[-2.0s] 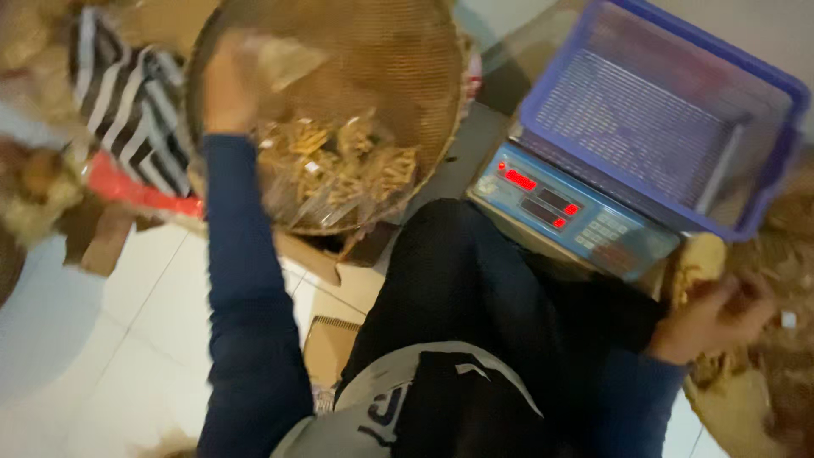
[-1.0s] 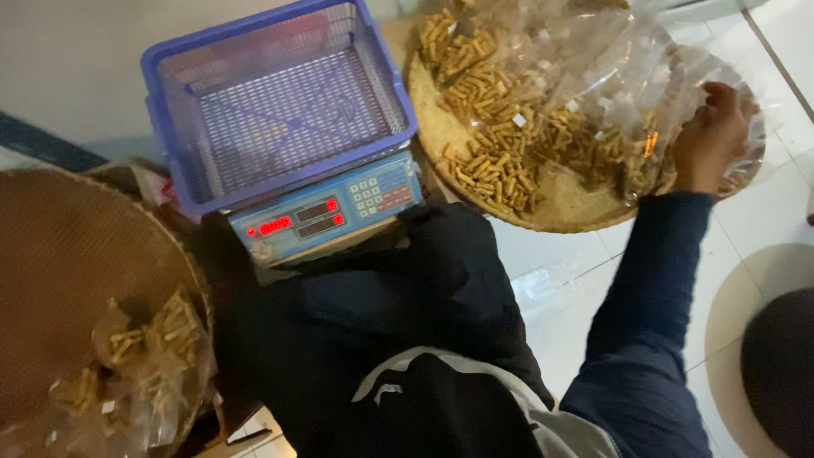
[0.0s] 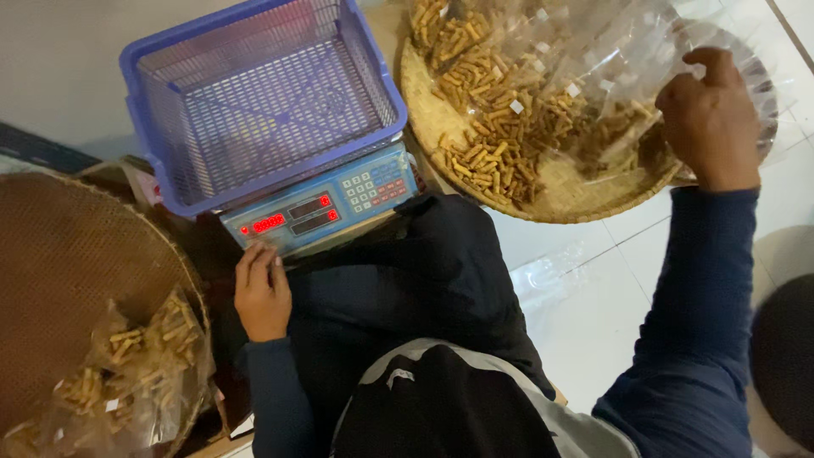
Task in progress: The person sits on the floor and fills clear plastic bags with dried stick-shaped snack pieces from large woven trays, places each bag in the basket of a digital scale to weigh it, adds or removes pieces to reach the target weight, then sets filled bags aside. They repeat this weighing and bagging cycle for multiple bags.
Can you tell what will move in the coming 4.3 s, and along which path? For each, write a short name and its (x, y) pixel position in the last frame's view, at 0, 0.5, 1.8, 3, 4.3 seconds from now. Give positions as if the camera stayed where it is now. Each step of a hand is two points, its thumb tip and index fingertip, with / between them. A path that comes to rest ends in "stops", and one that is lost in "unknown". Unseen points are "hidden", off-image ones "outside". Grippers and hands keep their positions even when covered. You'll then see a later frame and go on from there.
clear bag of snack sticks: (617, 127) (381, 19) (288, 134) (137, 138) (23, 411)
left hand: (275, 259)/(272, 250) (282, 249)/(277, 241) (293, 245)/(290, 240) (30, 155)/(34, 151) (42, 436)/(34, 424)
right hand: (667, 104)/(672, 108) outside (503, 145)/(506, 133) (350, 215)/(340, 213) (665, 155)/(672, 138)

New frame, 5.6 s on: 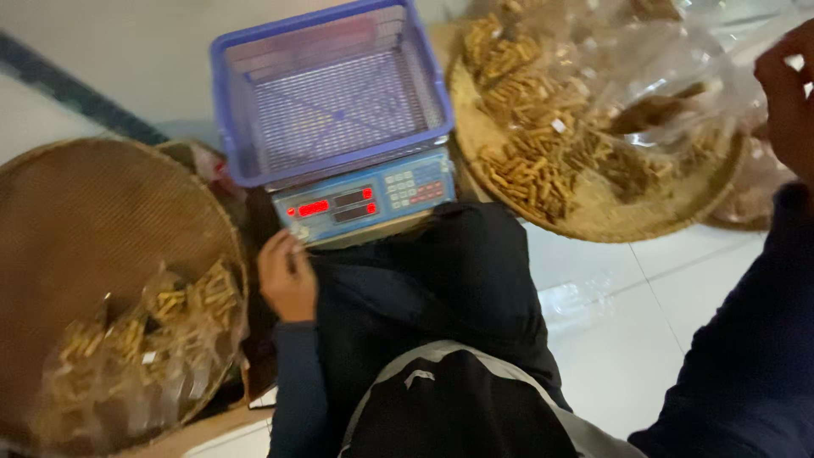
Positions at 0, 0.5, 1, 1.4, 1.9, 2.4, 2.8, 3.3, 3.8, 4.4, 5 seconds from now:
clear bag of snack sticks: (661, 108) (343, 73) (329, 112) (343, 114) stops
small bunch of snack sticks: hidden hidden hidden hidden hidden (559, 153) (483, 66) (306, 99) hidden hidden hidden
left hand: (298, 246)/(296, 240) (339, 243)/(338, 233) (339, 239)/(339, 230) (343, 240)/(342, 231) (359, 239)/(358, 233) (336, 237)/(334, 228) (292, 167)/(299, 132) (299, 148)/(302, 131) (303, 154)/(306, 136) (248, 224)/(237, 214) (285, 255)/(277, 245)
right hand: (763, 83)/(766, 80) (362, 47)/(347, 37) (315, 160)/(294, 126) (498, 116)/(510, 91) (522, 168)/(535, 154) (553, 148)/(561, 146) (500, 90)/(504, 84) (325, 98)/(326, 93) (299, 107)/(306, 88) (303, 103)/(312, 85) (295, 82)/(297, 60)

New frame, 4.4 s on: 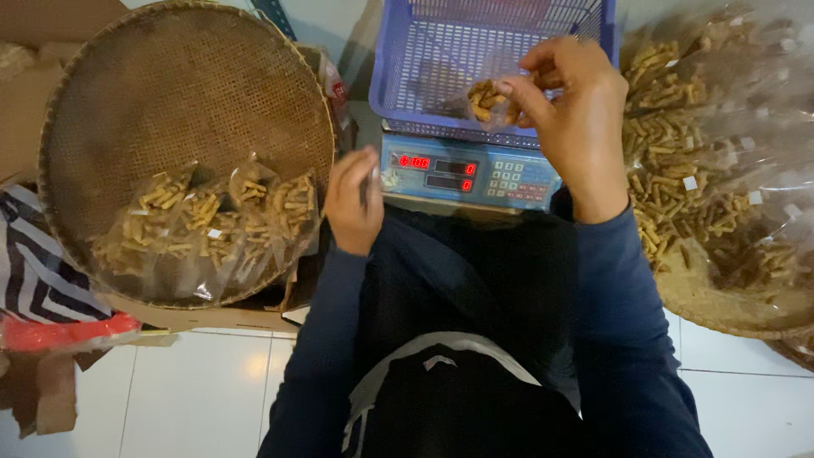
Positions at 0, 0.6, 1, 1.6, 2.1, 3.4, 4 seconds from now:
left hand: (375, 169)/(373, 156) (384, 209)/(382, 197) (377, 207)/(375, 196) (388, 206)/(387, 196) (381, 208)/(381, 199) (377, 199)/(378, 191) (417, 157)/(409, 140)
right hand: (505, 80)/(524, 66) (510, 56)/(530, 35) (650, 160)/(660, 155) (653, 243)/(661, 242) (640, 259)/(651, 264) (628, 195)/(635, 193) (658, 250)/(664, 254)

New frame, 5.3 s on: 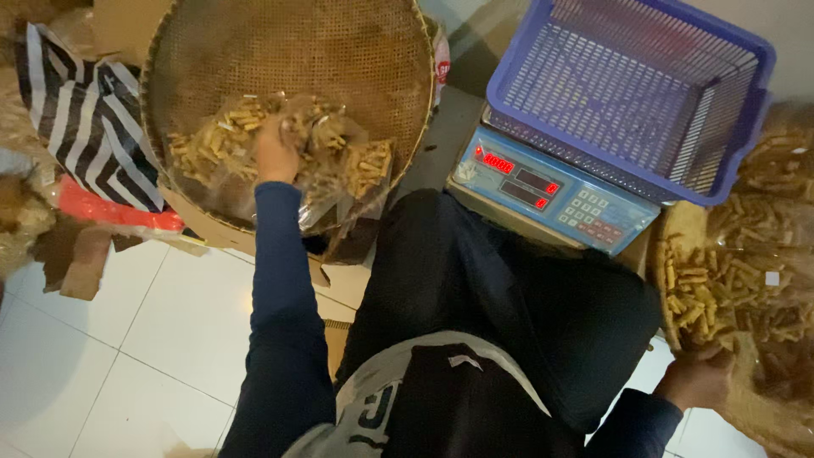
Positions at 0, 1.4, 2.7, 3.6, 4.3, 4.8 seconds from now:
clear bag of snack sticks: (293, 130) (279, 141) (286, 132) stops
clear bag of snack sticks: hidden hidden outside (609, 139) stops
left hand: (283, 117)/(284, 110) (271, 193)/(264, 180) (485, 251)/(493, 245) (477, 244)/(484, 235) (484, 246)/(493, 234) (488, 250)/(496, 240)
right hand: (719, 344)/(708, 351) (728, 375)/(731, 378) outside (604, 169)/(608, 144) (691, 310)/(726, 305) (702, 275)/(737, 258)

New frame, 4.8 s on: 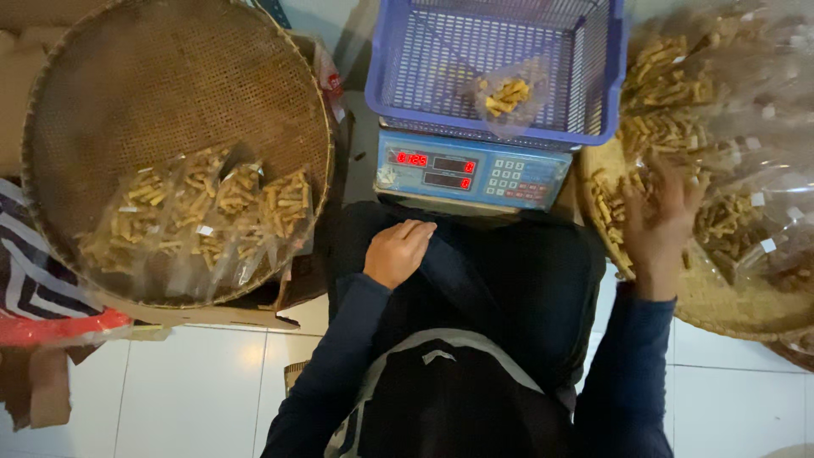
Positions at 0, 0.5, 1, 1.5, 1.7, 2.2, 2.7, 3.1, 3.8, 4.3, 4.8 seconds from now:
clear bag of snack sticks: (509, 97) (502, 66) (463, 125) (446, 187) (451, 198) (445, 197) (425, 196) (418, 199) (441, 191) (505, 68) (508, 82)
few snack sticks: hidden hidden hidden (496, 216) (504, 221) (507, 220) (598, 212) hidden hidden hidden hidden
left hand: (429, 237)/(432, 225) (450, 238)/(455, 228) (424, 167)/(458, 134) (433, 202)/(440, 182) (436, 208)/(442, 187) (433, 216)/(436, 192) (388, 204)/(404, 182) (379, 208)/(397, 185) (418, 202)/(432, 178) (435, 61)/(488, 67) (428, 50)/(454, 61)
right hand: (628, 194)/(650, 168) (525, 51)/(542, 53) (541, 160)/(537, 163) (536, 226)/(528, 197) (514, 249)/(511, 195) (496, 249)/(490, 207) (579, 223)/(574, 213) (639, 214)/(659, 193) (493, 247)/(487, 207) (564, 68)/(568, 68) (512, 71)/(519, 83)

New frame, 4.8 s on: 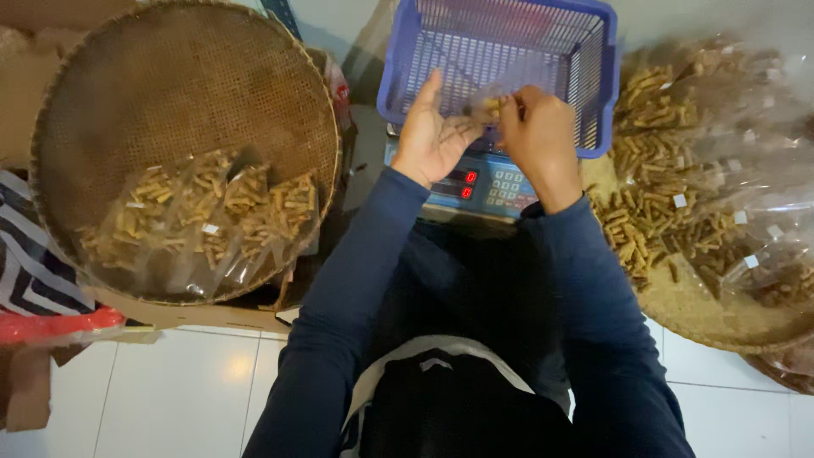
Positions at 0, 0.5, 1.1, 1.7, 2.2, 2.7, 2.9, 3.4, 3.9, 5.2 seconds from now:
clear bag of snack sticks: (502, 104) (496, 109) (496, 109) (465, 66) (282, 180) (290, 178) stops
clear bag of snack sticks: hidden hidden hidden hidden hidden outside outside outside (778, 211) (500, 117)
left hand: (433, 73)/(455, 84) (310, 211)/(331, 191) (417, 182)/(418, 161) (443, 39)/(445, 37) (241, 177)/(246, 167) (243, 224)/(228, 209) (237, 246)/(215, 229) (400, 262)/(400, 245) (434, 260)/(437, 248) (428, 257)/(430, 247)
right hand: (507, 94)/(512, 105) (666, 207)/(650, 212) (637, 240)/(638, 232) (563, 229)/(564, 227) (555, 239)/(556, 235) (720, 282)/(716, 283) outside outside outside (630, 200)/(647, 186)

